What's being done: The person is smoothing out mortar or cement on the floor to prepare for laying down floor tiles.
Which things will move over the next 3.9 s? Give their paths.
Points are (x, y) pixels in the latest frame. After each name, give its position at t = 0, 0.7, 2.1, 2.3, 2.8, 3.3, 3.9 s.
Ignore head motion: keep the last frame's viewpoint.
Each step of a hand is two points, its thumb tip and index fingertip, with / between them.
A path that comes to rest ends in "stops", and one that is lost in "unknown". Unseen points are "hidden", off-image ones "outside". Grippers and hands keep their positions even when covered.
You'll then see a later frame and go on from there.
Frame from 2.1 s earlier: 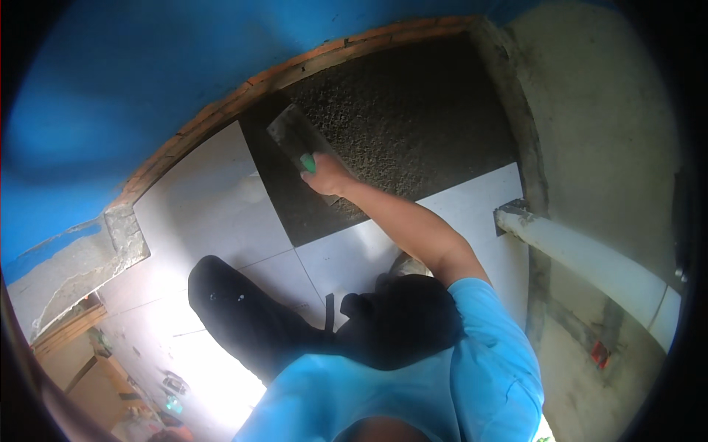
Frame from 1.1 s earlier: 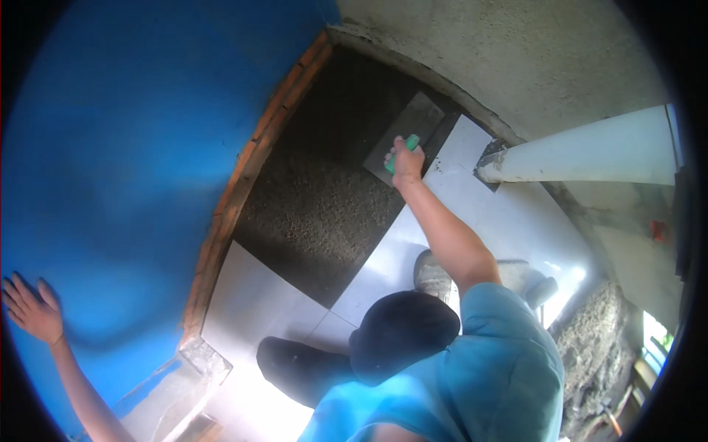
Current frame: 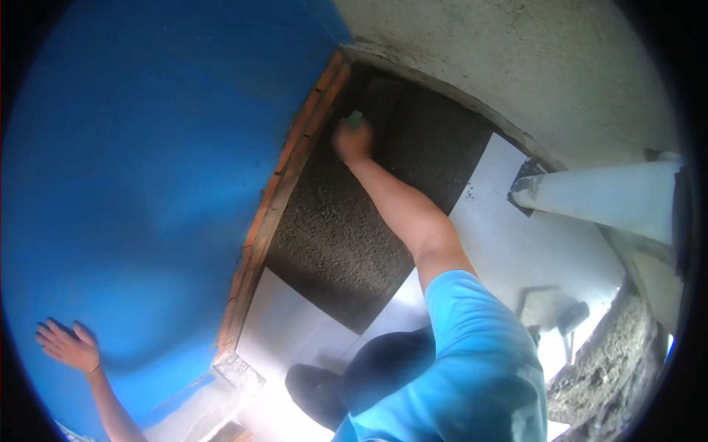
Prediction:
green-handled steel trowel: (370, 113) (433, 138) (449, 153) (445, 150) (448, 162) (421, 152) (437, 186)
right hand: (342, 121)/(352, 121) (401, 133)/(410, 138) (432, 141)/(434, 146) (435, 134)/(434, 140) (437, 146)/(438, 151) (399, 158)/(404, 161) (422, 195)/(426, 196)

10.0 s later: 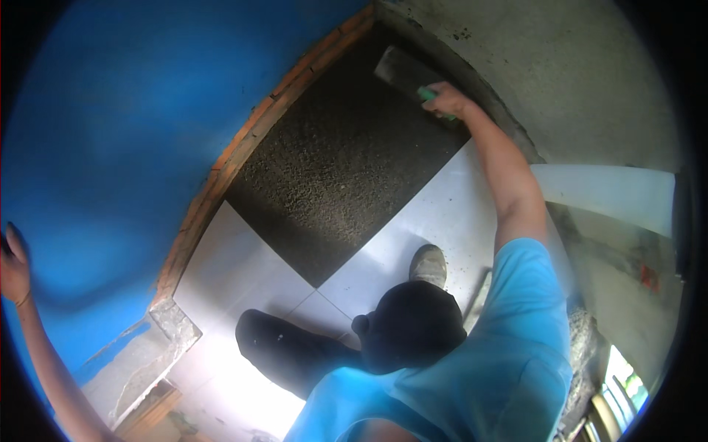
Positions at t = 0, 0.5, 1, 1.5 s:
green-handled steel trowel: (418, 86) (406, 140) (391, 79) (449, 247)
right hand: (423, 108)/(421, 99) (402, 147)/(404, 146) (386, 81)/(390, 84) (435, 287)/(446, 273)

